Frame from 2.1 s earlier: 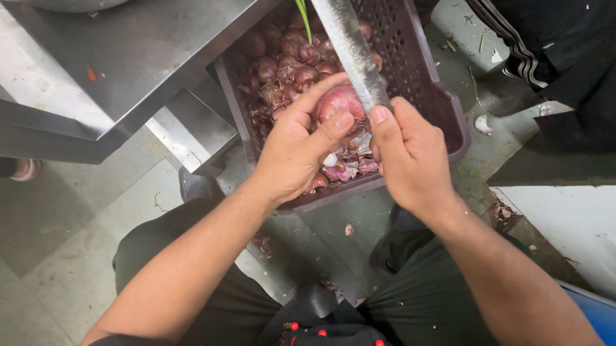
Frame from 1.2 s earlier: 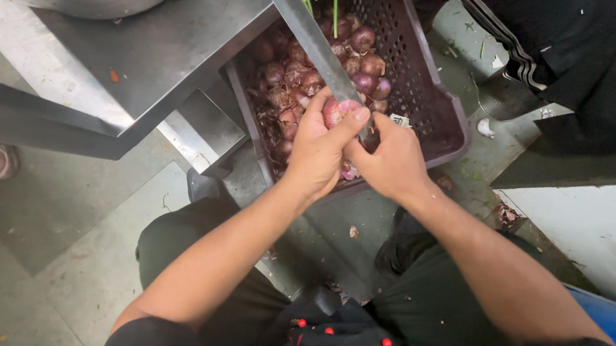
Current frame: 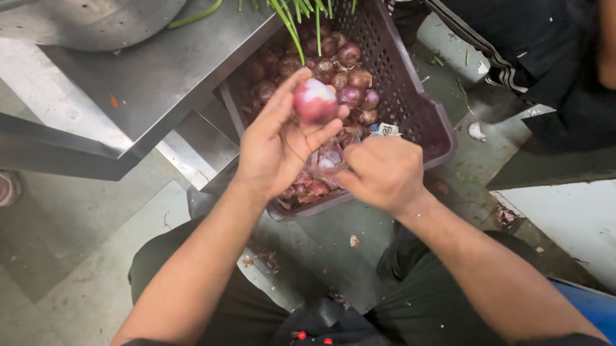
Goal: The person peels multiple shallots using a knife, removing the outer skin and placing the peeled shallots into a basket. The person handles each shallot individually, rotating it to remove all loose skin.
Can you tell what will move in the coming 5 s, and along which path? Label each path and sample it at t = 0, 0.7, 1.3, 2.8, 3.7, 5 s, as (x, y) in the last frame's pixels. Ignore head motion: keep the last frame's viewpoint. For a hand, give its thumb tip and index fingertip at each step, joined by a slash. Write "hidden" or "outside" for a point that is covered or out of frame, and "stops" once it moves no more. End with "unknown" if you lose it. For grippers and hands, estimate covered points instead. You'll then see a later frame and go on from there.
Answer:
long steel knife: (342, 53) (338, 61) (355, 68) (279, 59) (251, 80) (219, 95)
red shallot: (315, 102) (313, 132) (330, 121) (317, 138) (303, 107) (328, 150)
left hand: (287, 96)/(311, 77) (280, 101)/(319, 124) (332, 143)/(329, 88) (303, 108)/(334, 127) (277, 84)/(309, 100) (324, 109)/(338, 138)
right hand: (337, 168)/(351, 153) (327, 151)/(337, 114) (335, 139)/(342, 125) (338, 153)/(340, 174) (341, 154)/(353, 144) (342, 151)/(358, 151)

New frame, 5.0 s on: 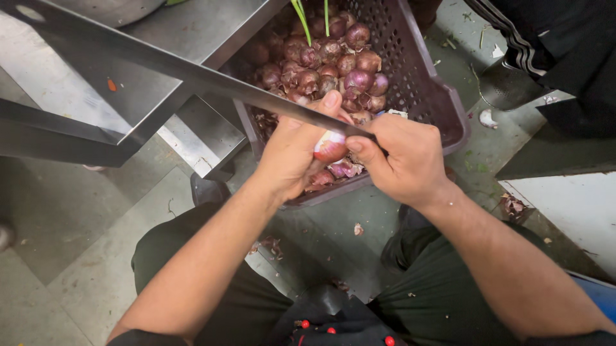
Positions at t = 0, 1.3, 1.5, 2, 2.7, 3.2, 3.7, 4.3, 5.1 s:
long steel knife: (217, 82) (243, 216) (246, 167) (431, 41) (288, 61) (241, 148) (330, 60) (289, 63) (262, 126)
red shallot: (332, 140) (311, 125) (307, 120) (299, 117) (317, 129) (319, 130) (315, 112) (324, 126) (325, 124)
left hand: (328, 97)/(343, 127) (283, 89)/(326, 105) (271, 86)/(318, 100) (262, 83)/(317, 103) (279, 92)/(326, 102) (280, 94)/(329, 104) (286, 89)/(325, 98) (299, 95)/(337, 129) (292, 101)/(334, 120)
right hand: (347, 142)/(363, 142) (335, 188)/(353, 166) (341, 170)/(361, 158) (419, 96)/(398, 102) (324, 155)/(349, 123) (319, 164)/(341, 150) (354, 134)/(363, 130) (352, 135)/(352, 133) (326, 153)/(350, 135)

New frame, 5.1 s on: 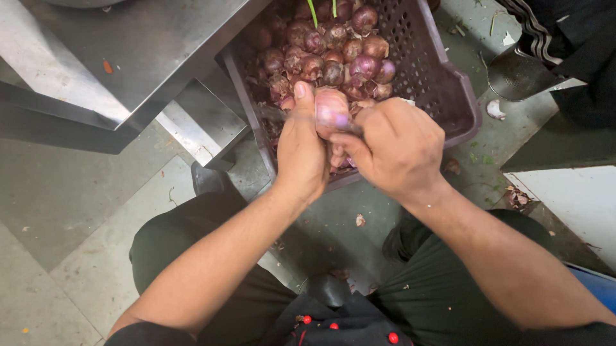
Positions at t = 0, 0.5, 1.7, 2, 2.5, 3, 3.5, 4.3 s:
long steel knife: (265, 112) hidden (254, 90) (233, 200) (279, 56) (259, 98) (238, 140) (252, 237)
red shallot: (330, 111) (328, 103) (329, 117) (317, 100) (331, 116) (314, 98) (340, 117) (324, 106)
left hand: (296, 86)/(340, 107) (292, 76)/(336, 89) (297, 79)/(325, 77) (278, 69)/(323, 75) (314, 83)/(338, 76) (292, 77)/(320, 77) (324, 88)/(352, 114) (302, 75)/(332, 112)
right hand: (332, 141)/(358, 123) (340, 144)/(362, 134) (333, 137)/(362, 122) (329, 172)/(350, 156) (346, 121)/(366, 115) (333, 169)/(358, 154) (338, 143)/(369, 116) (344, 191)/(370, 167)

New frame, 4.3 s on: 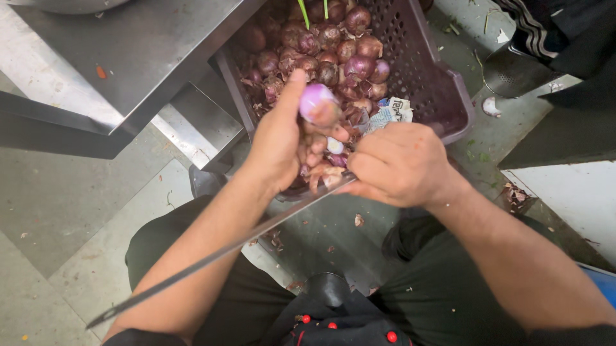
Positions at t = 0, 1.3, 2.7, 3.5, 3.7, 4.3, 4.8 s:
long steel knife: (248, 237) (223, 164) (227, 152) (230, 129) (228, 178) (221, 152) (222, 166)
red shallot: (319, 106) (325, 123) (329, 126) (327, 120) (327, 122) stops
left hand: (295, 75)/(327, 112) (314, 87)/(332, 121) (317, 86)/(329, 120) (312, 84)/(327, 113) (309, 83)/(328, 110) (313, 86)/(329, 118) (317, 85)/(329, 112)
right hand: (340, 190)/(364, 165) (325, 158)/(355, 129) (324, 159)/(357, 129) (326, 153)/(355, 123) (332, 155)/(354, 133) (326, 153)/(358, 124) (333, 153)/(359, 128)

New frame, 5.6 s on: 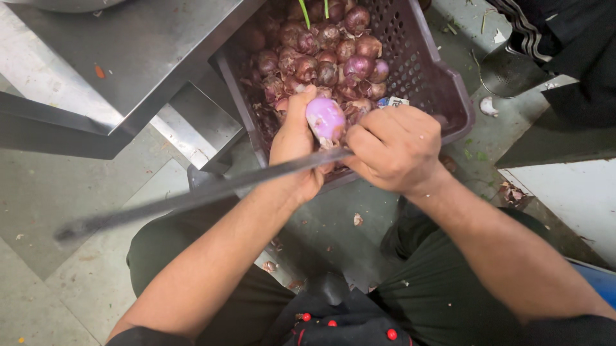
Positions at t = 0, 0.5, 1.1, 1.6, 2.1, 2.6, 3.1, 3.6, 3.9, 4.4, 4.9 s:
long steel knife: (231, 186) (222, 134) (235, 123) (247, 207) (344, 111) (348, 10) outside outside (444, 5) (451, 3) outside
red shallot: (325, 119) (331, 123) (332, 125) (322, 116) (313, 103) (311, 107) hidden hidden hidden hidden hidden
left hand: (306, 87)/(326, 105) (303, 84)/(332, 128) (316, 93)/(334, 117) (301, 80)/(331, 97) (289, 75)/(319, 99) (291, 75)/(320, 78) unknown
right hand: (338, 157)/(355, 140) (329, 154)/(359, 121) (322, 157)/(357, 120) (336, 171)/(359, 151) (355, 125)/(373, 122) (375, 101)/(401, 86) (399, 102)/(422, 95) (429, 54)/(449, 47) (420, 57)/(439, 54) (424, 53)/(443, 49) (446, 46)/(462, 40)

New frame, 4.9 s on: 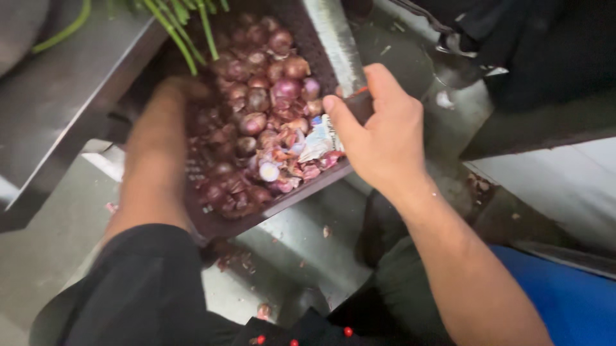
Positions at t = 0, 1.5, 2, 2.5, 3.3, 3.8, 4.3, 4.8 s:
long steel knife: (335, 37) (181, 110) (181, 116) (140, 122) (172, 112) (182, 105) (174, 110) (137, 119)
left hand: (206, 115)/(201, 99) (199, 187)/(207, 149) (190, 187)/(198, 146) (202, 188)/(214, 151) (197, 181)/(204, 139) (199, 189)/(208, 144) (185, 185)/(195, 138) (203, 189)/(212, 144)
right hand: (329, 102)/(346, 92) (235, 168)/(249, 187) (230, 174)/(246, 194) (227, 192)/(251, 198) (212, 211)/(248, 185) (233, 172)/(261, 180) (232, 176)/(259, 183) (225, 199)/(252, 192)

